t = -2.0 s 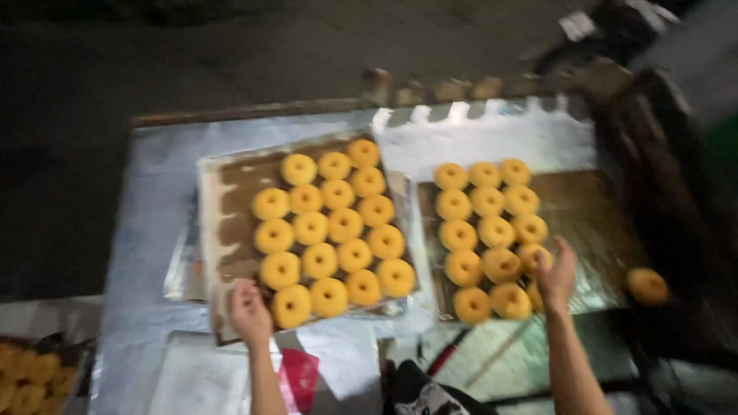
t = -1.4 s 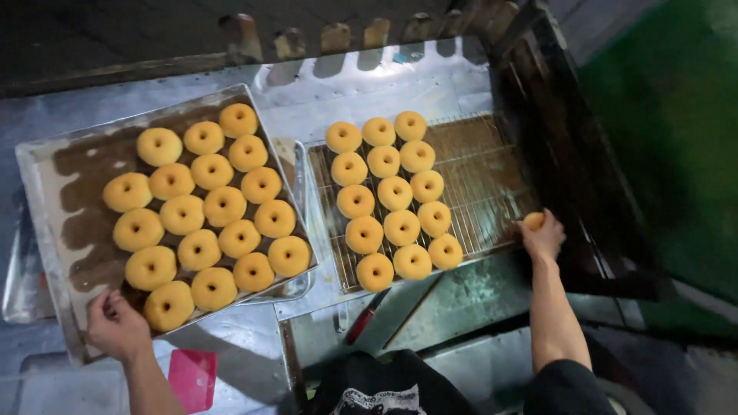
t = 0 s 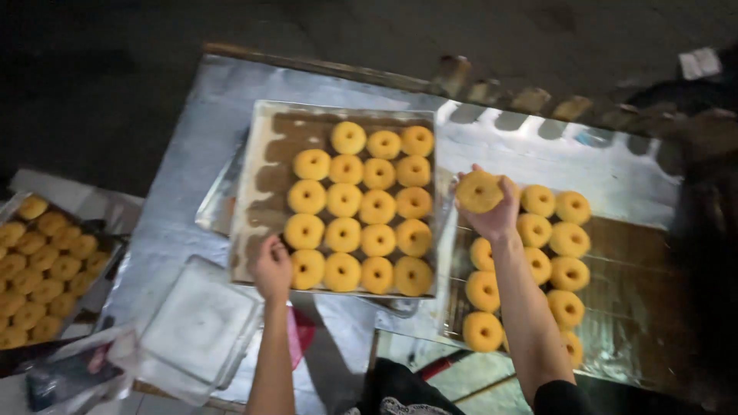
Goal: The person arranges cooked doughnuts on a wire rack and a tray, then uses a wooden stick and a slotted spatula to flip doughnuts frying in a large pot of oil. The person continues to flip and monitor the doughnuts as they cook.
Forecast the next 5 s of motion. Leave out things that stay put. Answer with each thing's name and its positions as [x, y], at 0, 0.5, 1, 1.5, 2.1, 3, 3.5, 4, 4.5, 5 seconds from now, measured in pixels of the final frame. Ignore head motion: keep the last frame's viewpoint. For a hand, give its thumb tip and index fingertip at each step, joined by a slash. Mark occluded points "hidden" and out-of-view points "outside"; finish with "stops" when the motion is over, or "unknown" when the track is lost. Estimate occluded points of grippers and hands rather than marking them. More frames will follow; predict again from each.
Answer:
black slotted spatula with red handle: [447, 361] [447, 361] [447, 361] [447, 361] [447, 361] [473, 359] outside outside outside outside
long wooden stick: [484, 388] [484, 388] [484, 388] [484, 388] [484, 388] outside outside outside outside outside
golden cooked doughnut: [479, 191] [307, 136] [315, 135] [315, 135] [315, 135] hidden hidden hidden hidden hidden
left hand: [277, 246]/[275, 238] [282, 245]/[281, 235] [284, 244]/[281, 235] [299, 282]/[303, 271] [415, 378]/[419, 365] [424, 381]/[428, 361] outside outside outside outside
right hand: [502, 176]/[476, 164] [291, 144]/[294, 121] [322, 135]/[328, 119] [471, 298]/[474, 286] [485, 402]/[488, 406] outside outside outside outside outside

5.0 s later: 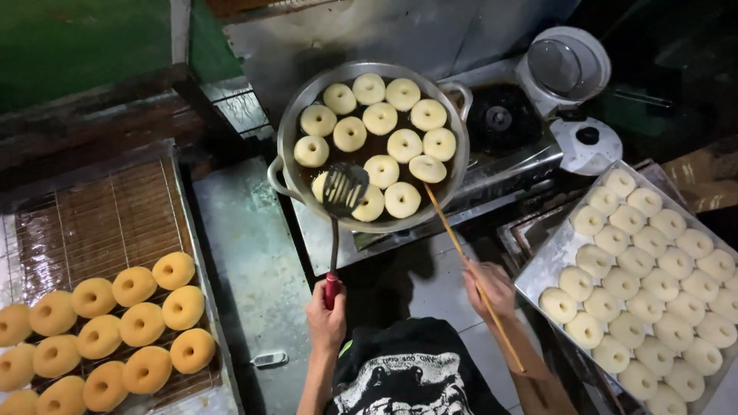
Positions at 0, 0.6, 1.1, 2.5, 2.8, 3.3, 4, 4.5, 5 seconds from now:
black slotted spatula with red handle: [337, 225] [326, 236] [321, 236] [317, 240] [316, 242] [316, 241] [304, 243] stops
long wooden stick: [474, 277] [478, 273] [540, 291] [464, 289] [474, 292] [470, 293] [486, 260] [473, 255] [480, 260]
ring doughnut: [402, 199] [402, 199] [402, 199] [412, 190] [415, 188] [412, 189] stops
left hand: [341, 289]/[340, 290] [335, 301]/[335, 300] [331, 300]/[330, 295] [330, 307]/[326, 299] [329, 307]/[326, 301] [328, 306]/[326, 299] [319, 307]/[316, 302] stops
right hand: [466, 273]/[468, 262] [474, 267]/[471, 257] [528, 273]/[517, 265] [451, 274]/[449, 267] [462, 273]/[459, 268] [464, 270]/[460, 265] [476, 240]/[476, 239] [470, 246]/[468, 237] [481, 248]/[475, 240]

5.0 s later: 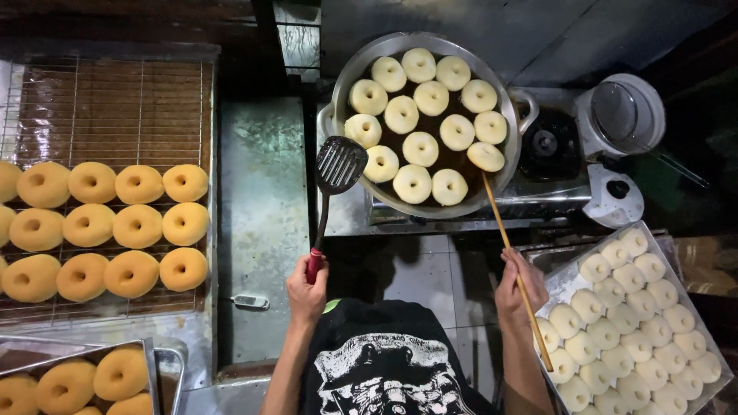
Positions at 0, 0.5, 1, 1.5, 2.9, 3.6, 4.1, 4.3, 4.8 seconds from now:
black slotted spatula with red handle: [327, 199] [330, 197] [322, 203] [327, 203] [329, 204] [325, 204] [335, 192] [342, 190] [357, 199]
long wooden stick: [517, 271] [520, 240] [522, 249] [533, 263] [511, 279] [537, 291] [559, 230] [562, 226] [540, 219]
ring doughnut: [487, 157] [494, 141] [486, 155] [479, 168] [480, 153] stops
ring doughnut: [449, 187] [449, 187] [449, 187] [449, 187] [474, 171] [453, 185] stops
left hand: [324, 268]/[323, 261] [326, 266]/[324, 258] [321, 270]/[320, 261] [324, 271]/[322, 263] [324, 270]/[323, 261] [321, 268]/[321, 265] [332, 263]/[331, 259] [337, 263]/[336, 259] [343, 270]/[344, 264]
right hand: [513, 260]/[509, 250] [518, 237]/[519, 228] [520, 237]/[515, 230] [529, 244]/[521, 241] [502, 263]/[501, 257] [526, 264]/[516, 264] [557, 216]/[552, 211] [559, 209]/[548, 207] [548, 215]/[539, 204]

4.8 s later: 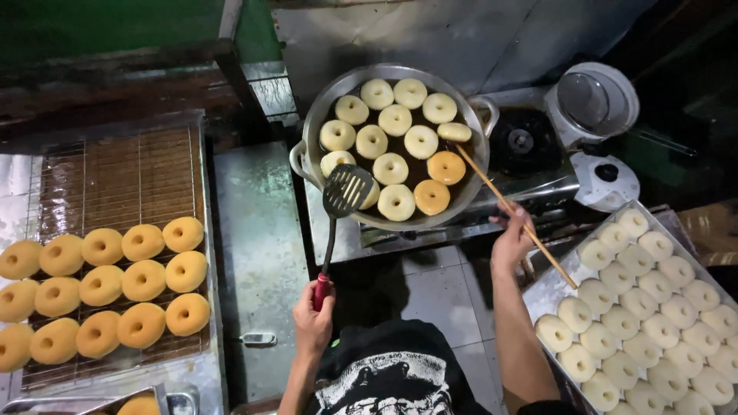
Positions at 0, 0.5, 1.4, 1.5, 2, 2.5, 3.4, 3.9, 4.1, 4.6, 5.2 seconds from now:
black slotted spatula with red handle: [334, 225] [330, 225] [351, 207] [350, 200] [318, 172] [332, 177] [306, 153] [293, 158] [293, 160] [303, 165] [299, 164]
long wooden stick: [515, 216] [507, 201] [504, 205] [497, 202] [473, 179] [485, 160] [457, 155] [442, 143] [437, 135] [445, 157] [406, 167]
ring doughnut: [409, 93] [409, 93] [409, 93] [409, 93] [409, 93] [409, 93] [409, 93] [399, 76] [396, 73] [400, 81] [400, 81]
left hand: [330, 294]/[331, 288] [335, 292]/[334, 288] [351, 272]/[350, 266] [348, 265]/[348, 260] [319, 237]/[317, 230] [347, 242]/[345, 236] [318, 217]/[318, 215] [301, 223]/[301, 220] [304, 225]/[303, 220] stops
right hand: [521, 211]/[511, 201] [508, 197]/[500, 191] [503, 200]/[497, 191] [498, 196]/[489, 190] [469, 177]/[467, 168] [484, 160]/[483, 153] [451, 152]/[449, 144] [442, 144]/[437, 136] [434, 136]/[432, 129] [440, 149]/[436, 141] [398, 161]/[397, 156]

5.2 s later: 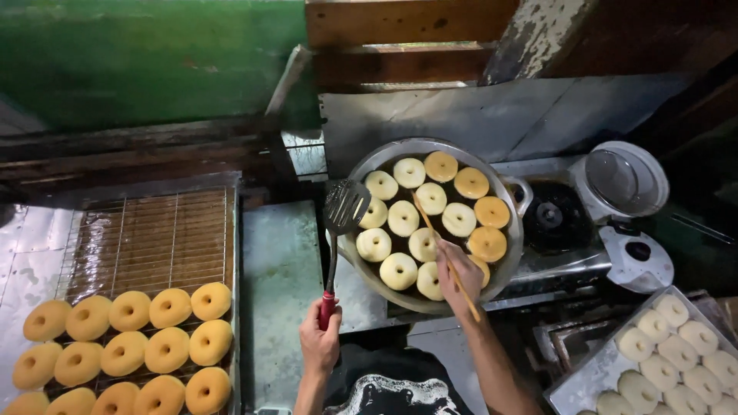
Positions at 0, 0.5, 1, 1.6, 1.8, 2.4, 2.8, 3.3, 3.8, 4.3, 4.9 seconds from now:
black slotted spatula with red handle: [336, 242] [327, 244] [324, 246] [326, 245] [336, 243] [322, 250] [331, 251] [339, 248] [327, 254] [334, 252] [340, 248]
long wooden stick: [446, 256] [443, 236] [444, 236] [479, 253] [474, 249] [454, 237] [457, 244] [478, 301] [460, 285] [444, 270] [483, 303]
ring doughnut: [409, 173] [408, 156] [411, 169] stops
right hand: [439, 250]/[437, 243] [439, 239]/[438, 227] [438, 239]/[441, 229] [477, 246]/[471, 240] [475, 241]/[463, 237] [461, 234]/[447, 230] [463, 242]/[450, 237] [482, 292]/[462, 291] [465, 283]/[450, 273] [450, 270]/[437, 267] [489, 301]/[473, 293]

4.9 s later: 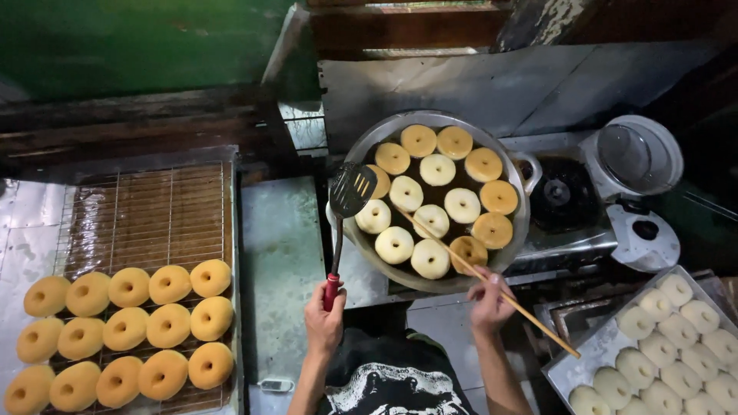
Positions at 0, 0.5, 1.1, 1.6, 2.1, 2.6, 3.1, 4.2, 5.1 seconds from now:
black slotted spatula with red handle: [340, 225] [349, 226] [338, 228] [346, 226] [369, 238] [357, 260] [365, 250] [364, 250] [357, 229]
long wooden stick: [487, 281] [485, 276] [465, 261] [492, 255] [525, 256] [514, 248] [520, 245] [553, 239] [622, 276]
ring doughnut: [372, 216] [372, 216] [367, 209] [375, 210] [384, 201] stops
ring doughnut: [394, 244] [394, 244] [394, 244] [394, 244] [394, 244] [390, 237] [396, 234] [391, 228] [391, 228]
ring doughnut: [430, 258] [430, 258] [430, 258] [430, 258] [430, 258] [430, 258] [430, 258] [414, 252] [418, 254]
left hand: [343, 293]/[342, 288] [347, 294]/[348, 288] [343, 298]/[343, 292] [361, 295]/[361, 290] [393, 307]/[389, 300] [391, 327]/[389, 319] [400, 314]/[396, 310] [397, 316]/[393, 312] [374, 299]/[370, 292]
right hand: [493, 280]/[477, 271] [493, 273]/[475, 266] [478, 260]/[459, 257] [501, 251]/[481, 250] [526, 245]/[508, 249] [521, 239]/[499, 243] [525, 235]/[504, 239] [569, 220]/[540, 234] [604, 250]/[573, 249]

